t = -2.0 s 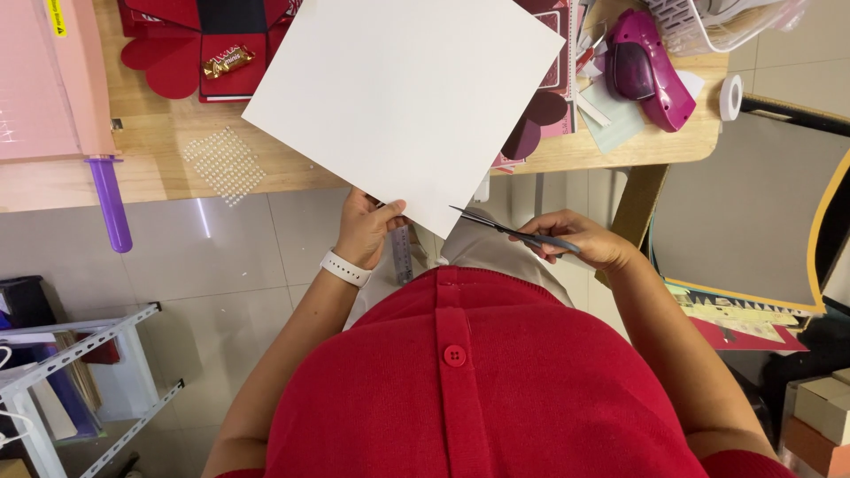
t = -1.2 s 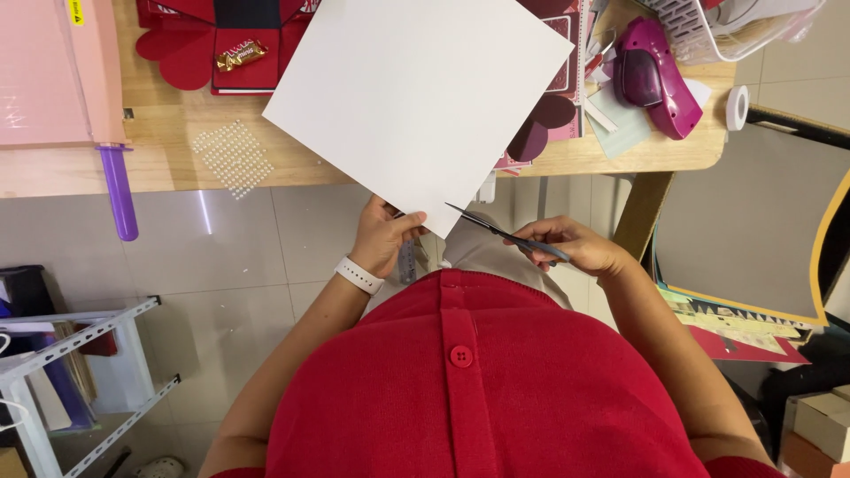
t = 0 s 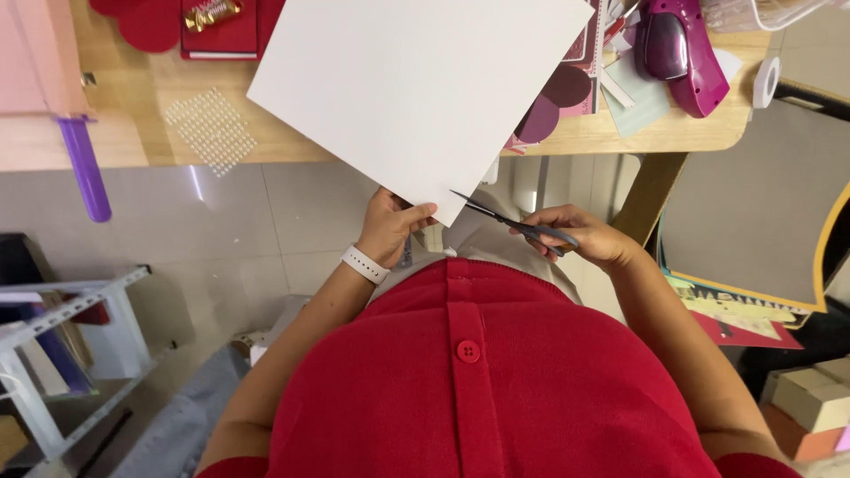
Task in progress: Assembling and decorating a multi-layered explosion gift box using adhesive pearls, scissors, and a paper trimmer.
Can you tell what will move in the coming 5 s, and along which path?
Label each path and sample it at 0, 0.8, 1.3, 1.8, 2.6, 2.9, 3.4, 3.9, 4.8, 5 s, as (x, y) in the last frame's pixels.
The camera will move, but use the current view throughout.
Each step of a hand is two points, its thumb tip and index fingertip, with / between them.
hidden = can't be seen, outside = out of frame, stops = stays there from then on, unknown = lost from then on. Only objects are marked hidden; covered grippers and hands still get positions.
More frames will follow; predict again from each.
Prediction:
gray and yellow scissors: (513, 223) (508, 216) (509, 220) (499, 220) (497, 220) (497, 220) (498, 218) (499, 218) (490, 211) (491, 211)
right hand: (535, 239)/(520, 238) (538, 229)/(516, 232) (537, 237)/(512, 235) (522, 241)/(503, 231) (517, 246)/(502, 229) (517, 247)/(503, 227) (519, 247)/(504, 227) (520, 246)/(506, 226) (508, 239)/(496, 218) (511, 240)/(497, 219)

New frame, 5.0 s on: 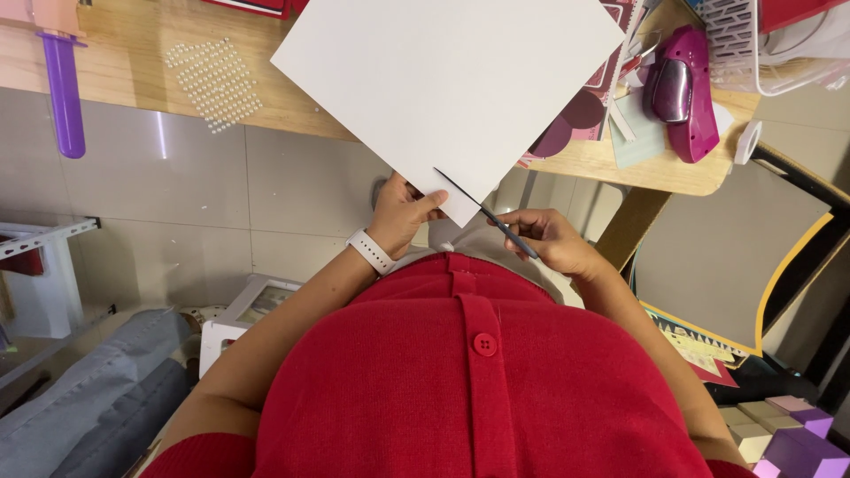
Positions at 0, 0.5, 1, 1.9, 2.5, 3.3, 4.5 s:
gray and yellow scissors: (490, 215) (492, 213) (514, 218) (503, 228) (501, 227) (499, 227) (490, 222)
left hand: (447, 195)/(432, 173) (451, 216)/(439, 188) (455, 213)/(441, 184) (455, 209)/(439, 176) (456, 209)/(439, 174) (455, 208)/(438, 174) (436, 186)/(429, 169)
right hand: (505, 246)/(494, 223) (510, 246)/(497, 221) (536, 241)/(514, 231) (525, 253)/(505, 242) (521, 255)/(504, 240) (516, 259)/(504, 239) (501, 254)/(493, 234)

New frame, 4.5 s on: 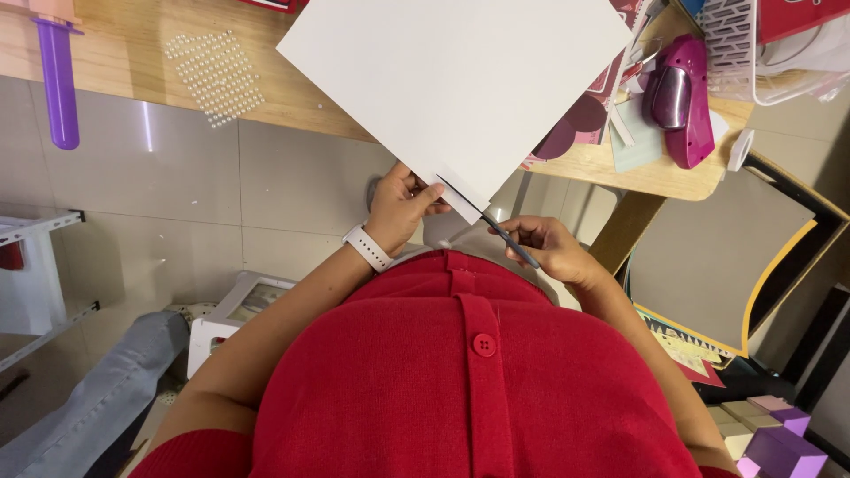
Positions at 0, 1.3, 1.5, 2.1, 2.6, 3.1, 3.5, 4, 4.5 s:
large white cardstock sheet: (454, 62) (437, 55) (435, 58) (431, 42) (425, 20) (440, 10) (452, 6) (453, 7) (458, 3)
gray and yellow scissors: (493, 223) (495, 230) (509, 195) (460, 120) (445, 109) (459, 110) (465, 107) (473, 102) (476, 97)
left hand: (441, 186)/(434, 169) (398, 162)/(402, 157) (397, 169)/(369, 144) (394, 172)/(372, 139) (389, 166)/(369, 135) (398, 162)/(383, 127) (402, 160)/(387, 123) (405, 154)/(392, 115) (411, 151)/(398, 108)
right hand: (504, 255)/(495, 234) (519, 258)/(505, 242) (540, 220)/(517, 192) (488, 106)/(474, 109) (472, 87)/(466, 101) (489, 88)/(476, 99) (499, 89)/(483, 96) (514, 88)/(493, 88) (515, 90)/(494, 87)

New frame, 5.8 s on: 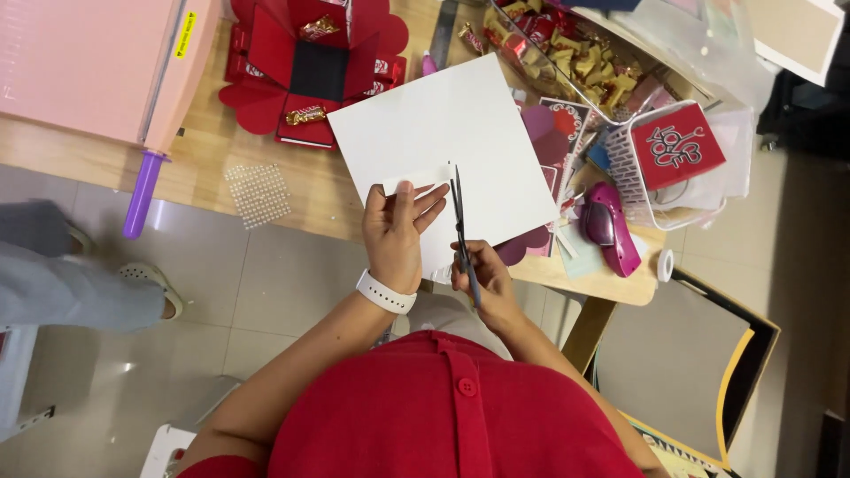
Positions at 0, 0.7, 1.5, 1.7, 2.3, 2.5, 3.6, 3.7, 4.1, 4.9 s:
gray and yellow scissors: (461, 228) (464, 243) (488, 233) (508, 215) (481, 158) (478, 154) (458, 213) stops
small white paper strip: (420, 179) (423, 195) (450, 187) (450, 192) (438, 198) (441, 194) (409, 176) (412, 179) stops
left hand: (406, 183)/(412, 195) (415, 199)/(421, 208) (441, 189)/(436, 201) (444, 186)/(437, 182) (438, 185)/(419, 171) (437, 182)/(419, 170) (444, 173)/(439, 175) (447, 176)/(442, 177) (448, 178)/(444, 177) (451, 181)/(448, 179)
right hand: (456, 277)/(452, 248) (452, 287)/(458, 258) (473, 274)/(481, 251) (487, 255)/(494, 231) (450, 210)/(466, 182) (448, 207)/(464, 178) (456, 262)/(453, 226) stops

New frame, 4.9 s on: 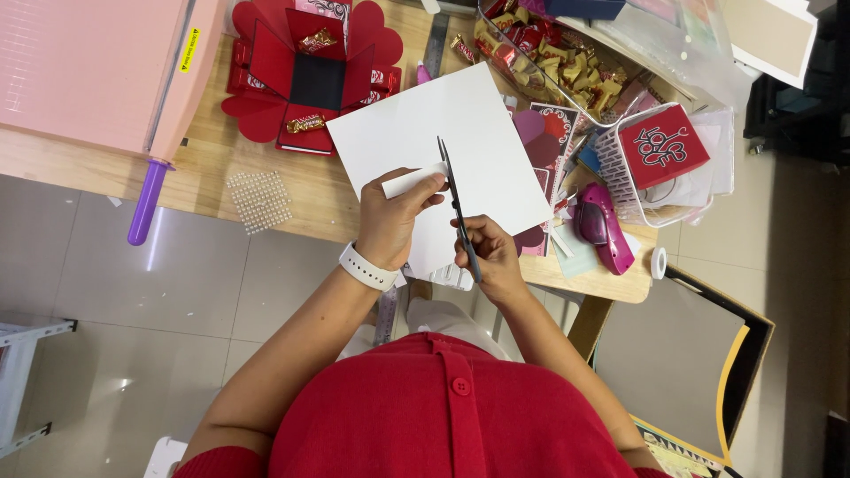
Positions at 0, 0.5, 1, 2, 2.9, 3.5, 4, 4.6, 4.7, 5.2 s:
gray and yellow scissors: (458, 210) (476, 189) (469, 170) (259, 198) (276, 167) stops
small white paper strip: (413, 179) (415, 185) (439, 193) (127, 207) (112, 93) (115, 75) (142, 75) stops
pink paper trimmer blade arm with purple handle: (174, 106) (174, 106) (174, 106) (174, 106) (174, 106) (180, 98) (127, 58) (69, 27) (70, 28) (77, 33)
left hand: (445, 178)/(441, 176) (447, 194)/(440, 185) (442, 203)/(441, 201) (124, 221)/(125, 207) (101, 76)/(117, 70) (108, 92)/(113, 67) (131, 92)/(139, 66) (131, 89)/(135, 71) (129, 88)/(133, 70) (129, 90)/(126, 70)
right hand: (449, 259)/(453, 223) (458, 239)/(467, 209) (444, 221)/(458, 197) (262, 222)/(275, 208) (240, 185)/(245, 170) (119, 190)/(141, 193) (65, 148)/(108, 151) outside/(58, 96) stops

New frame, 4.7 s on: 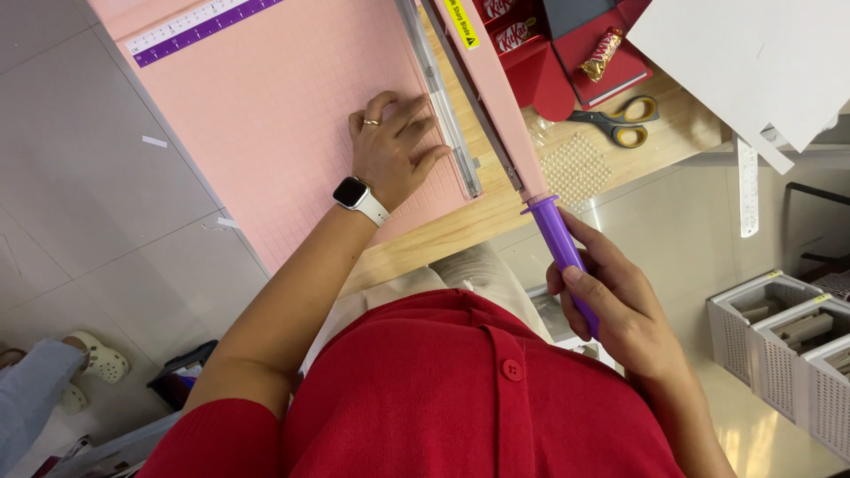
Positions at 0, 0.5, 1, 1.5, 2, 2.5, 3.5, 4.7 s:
left hand: (448, 144)/(433, 121) (449, 146)/(430, 126) (441, 166)/(439, 139) (435, 174)/(440, 138) (434, 174)/(440, 140) (432, 178)/(443, 138) (433, 181)/(444, 134) (444, 185)/(449, 116)
right hand: (573, 272)/(553, 216) (574, 270)/(552, 216) (601, 219)/(546, 217) (525, 209)/(521, 197) (457, 131)/(466, 130) (457, 137)/(459, 136) (464, 136)/(466, 138) (480, 138)/(488, 148)

